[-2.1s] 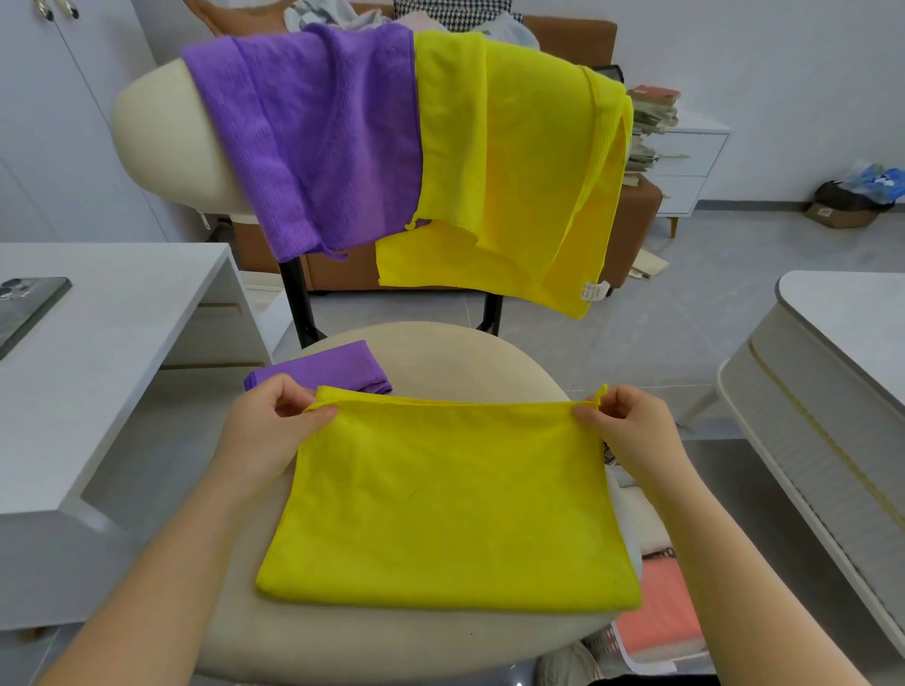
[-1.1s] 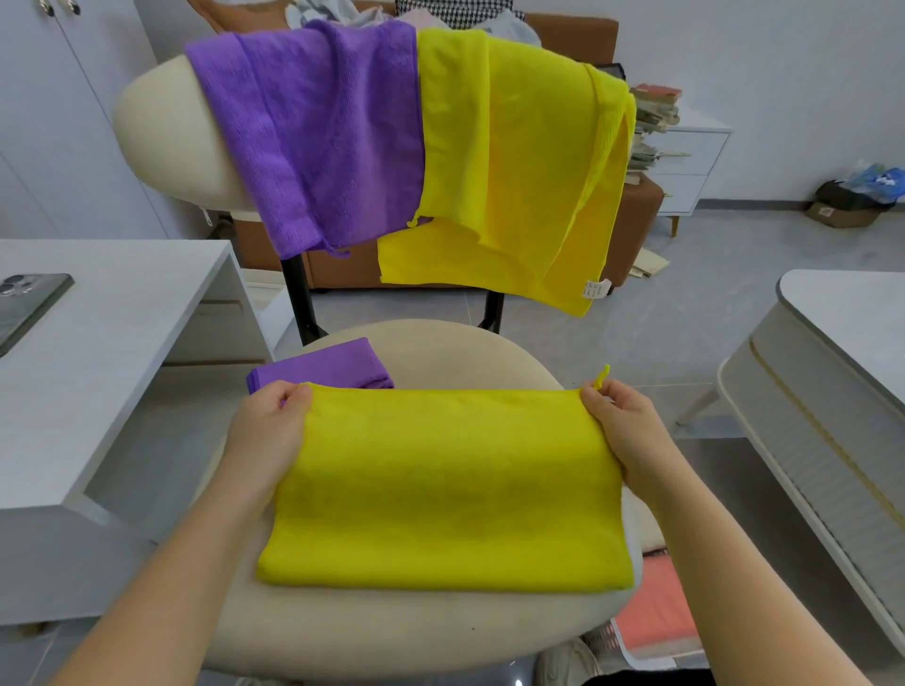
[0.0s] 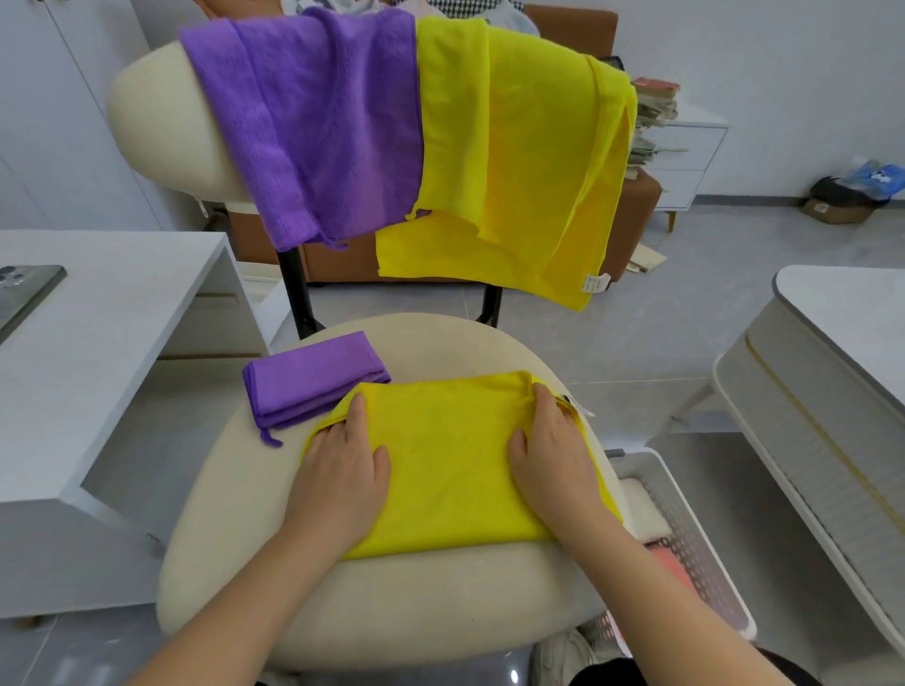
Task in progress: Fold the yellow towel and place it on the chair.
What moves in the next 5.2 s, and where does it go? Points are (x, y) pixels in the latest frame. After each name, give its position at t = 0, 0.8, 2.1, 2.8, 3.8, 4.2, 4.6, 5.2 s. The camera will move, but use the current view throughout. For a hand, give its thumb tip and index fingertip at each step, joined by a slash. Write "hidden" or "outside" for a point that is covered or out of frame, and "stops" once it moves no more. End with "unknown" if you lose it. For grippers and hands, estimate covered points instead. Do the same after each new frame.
yellow towel: (450, 464) (447, 483) (446, 449) (455, 458) (476, 443) (480, 509) (469, 493) (462, 477)
left hand: (380, 438)/(351, 383) (423, 462)/(406, 387) (479, 507)/(442, 465) (463, 604)/(455, 551) (354, 506)/(376, 490) (392, 524)/(407, 478) (377, 440)/(387, 454) (380, 416)/(366, 408)
right hand: (524, 426)/(539, 380) (464, 437)/(478, 382) (492, 426)/(512, 379) (503, 481)/(491, 444) (533, 510)/(512, 504) (558, 457)/(544, 475) (535, 426)/(549, 460) (528, 402)/(544, 400)

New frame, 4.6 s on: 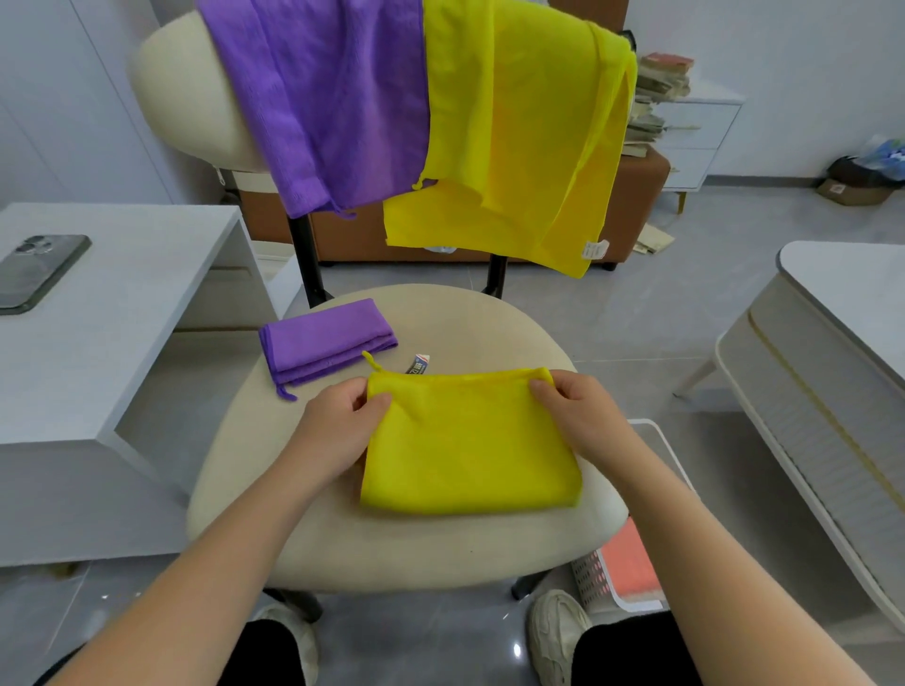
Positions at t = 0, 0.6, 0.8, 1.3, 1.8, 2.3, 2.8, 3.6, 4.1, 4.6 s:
yellow towel: (470, 441) (464, 430) (459, 429) (444, 435) (452, 435) (469, 419) (466, 419) (460, 421) (457, 427) (468, 432)
left hand: (384, 392)/(394, 405) (387, 372)/(374, 366) (387, 373)/(375, 370) (401, 436)/(395, 444) (448, 400)/(419, 352) (450, 415)/(423, 358) (450, 419)/(430, 357) (434, 393)/(447, 358) (436, 393)/(452, 360) (434, 395)/(446, 353)
right hand: (533, 381)/(545, 411) (527, 361)/(543, 361) (502, 356)/(508, 330) (452, 404)/(457, 361) (454, 400)/(461, 357) (549, 388)/(541, 401) (532, 407)/(512, 423) (485, 413)/(464, 403) (467, 414)/(444, 396) (516, 474)/(518, 483)

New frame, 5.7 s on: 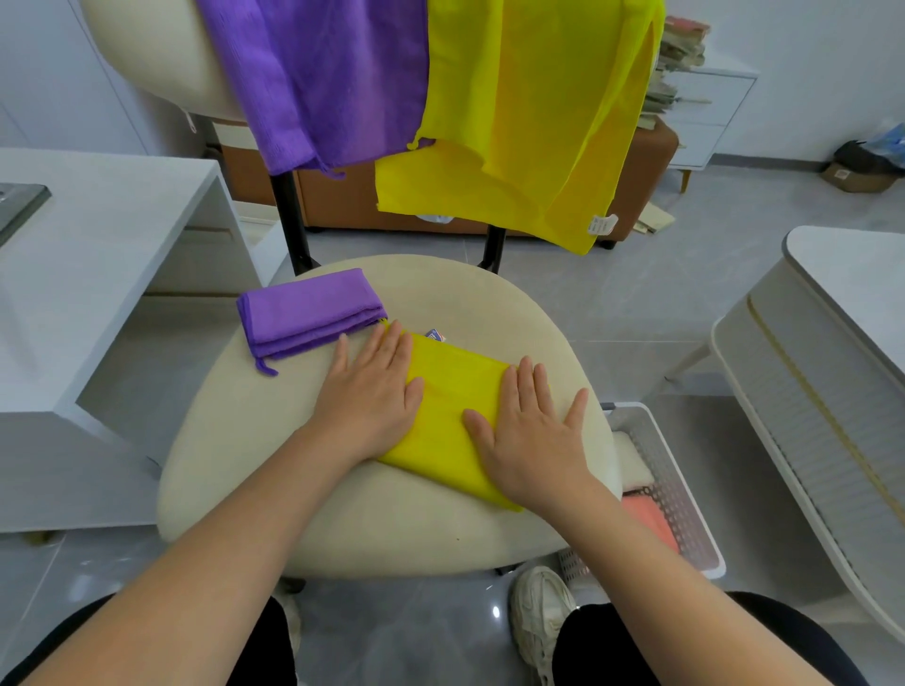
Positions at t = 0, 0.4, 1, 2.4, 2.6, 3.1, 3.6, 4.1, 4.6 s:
yellow towel: (452, 416) (455, 411) (443, 378) (458, 399) (458, 396) (463, 374) (458, 366) stops
left hand: (419, 373)/(404, 325) (449, 421)/(431, 356) (455, 485)/(449, 411) (417, 465)/(427, 409) (402, 466)/(427, 394) (403, 399)/(408, 404) (396, 323)/(387, 351) (405, 326)/(380, 317) (414, 362)/(410, 369)
right hand: (470, 405)/(511, 360) (510, 383)/(532, 340) (509, 400)/(493, 388) (505, 455)/(474, 406) (514, 444)/(478, 404) (525, 401)/(502, 407) (516, 328)/(525, 360) (518, 335)/(529, 345) (513, 353)/(495, 351)

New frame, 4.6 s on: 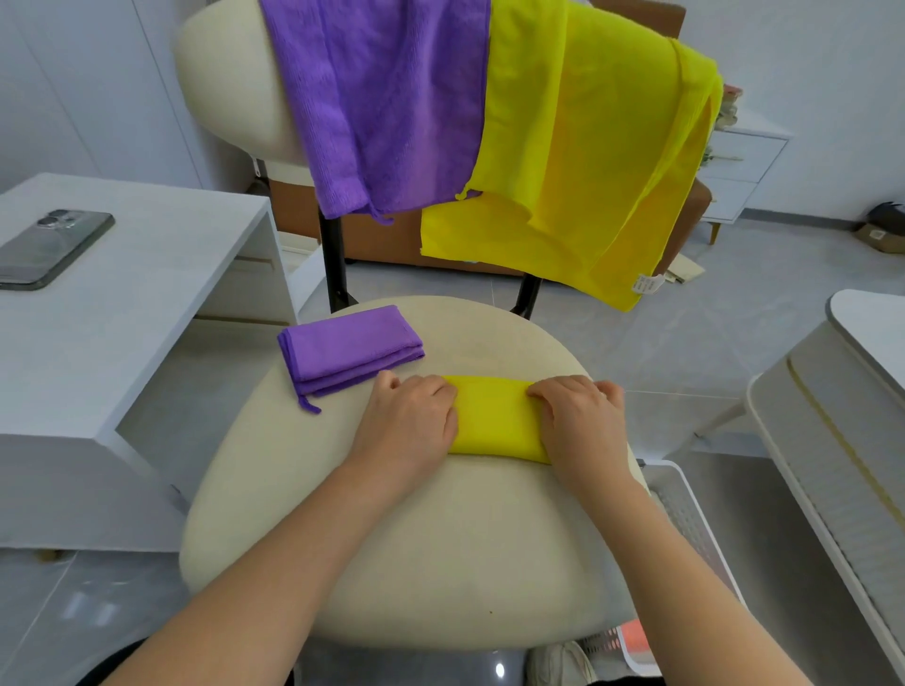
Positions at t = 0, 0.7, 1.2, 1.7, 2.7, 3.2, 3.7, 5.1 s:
yellow towel: (495, 417) (494, 415) (492, 415) (494, 408) (350, 337) (352, 310) (399, 459) (403, 448)
left hand: (450, 412)/(444, 417) (478, 446)/(469, 380) (463, 443)/(474, 373) (439, 411)/(484, 374) (280, 332)/(267, 324) (304, 314)/(299, 295) (302, 434)/(332, 425) (343, 415)/(357, 425)
right hand: (551, 408)/(531, 404) (511, 462)/(511, 385) (526, 446)/(512, 381) (554, 435)/(511, 376) (399, 299)/(419, 311) (415, 273)/(411, 284) (521, 448)/(483, 442) (472, 410)/(447, 395)

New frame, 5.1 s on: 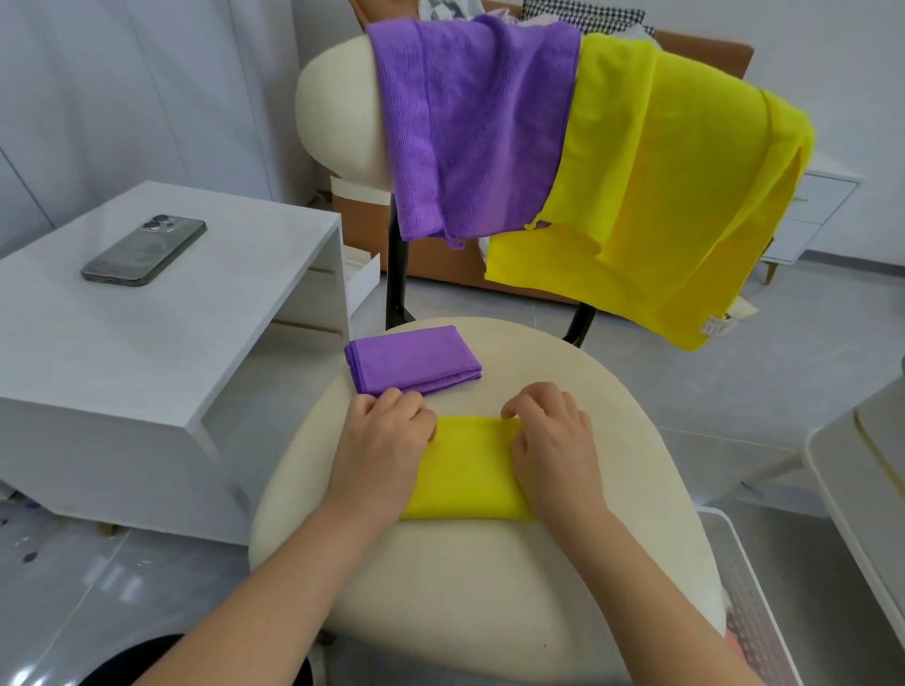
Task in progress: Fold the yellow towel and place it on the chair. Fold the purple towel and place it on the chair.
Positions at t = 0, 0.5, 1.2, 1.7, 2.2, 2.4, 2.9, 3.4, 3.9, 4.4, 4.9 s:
yellow towel: (467, 468) (464, 467) (639, 247) hidden hidden hidden (428, 293) (409, 352) (407, 359) stops
purple towel: (474, 130) (474, 130) (474, 130) (474, 130) (474, 130) (474, 130) (474, 130) (474, 130) (474, 130) (487, 116) (583, 61)
left hand: (408, 428)/(420, 440) (395, 479)/(434, 451) (550, 179)/(565, 153) outside outside outside (367, 263)/(357, 284) (369, 343)/(357, 312) (399, 295)/(401, 283) (430, 106)/(430, 116) outside
right hand: (531, 437)/(507, 419) (496, 472)/(481, 459) (604, 223)/(609, 205) outside outside outside (516, 245)/(513, 281) (458, 322)/(475, 324) (481, 271)/(470, 258) (530, 177)/(533, 151) outside

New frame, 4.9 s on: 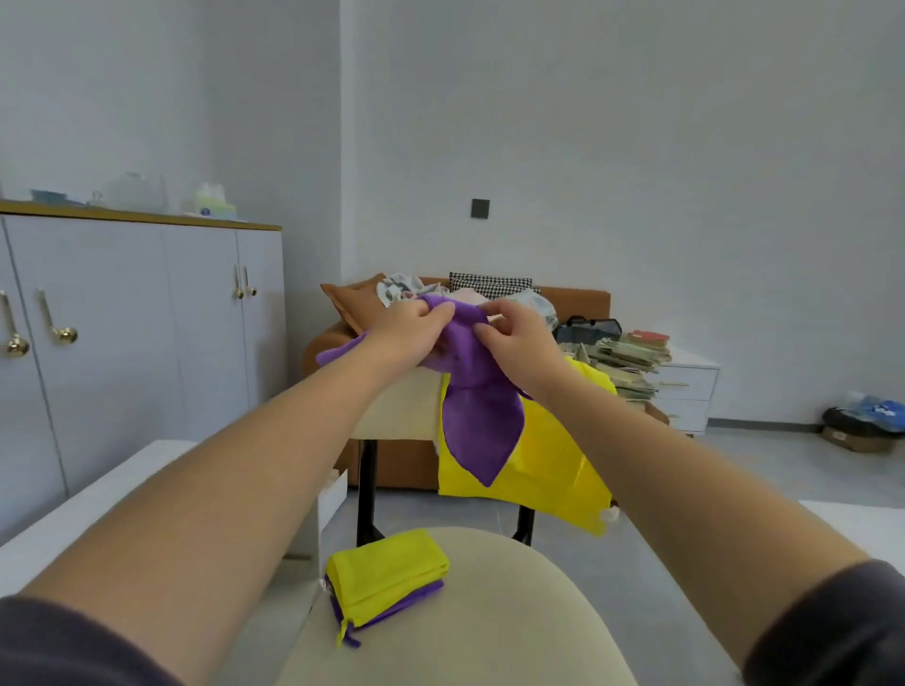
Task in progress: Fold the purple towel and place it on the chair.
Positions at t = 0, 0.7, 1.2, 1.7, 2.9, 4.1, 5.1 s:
purple towel: (470, 382) (527, 508) (536, 475) (521, 479) (546, 554) outside outside
left hand: (448, 306)/(454, 333) (551, 337)/(523, 342) (553, 297)/(548, 314) (551, 272)/(537, 314) (426, 481)/(423, 481) (437, 623)/(435, 623) outside
right hand: (476, 325)/(466, 319) (589, 306)/(570, 304) (576, 301)/(572, 302) (592, 337)/(619, 366) (658, 530)/(658, 536) (608, 670)/(605, 679) outside

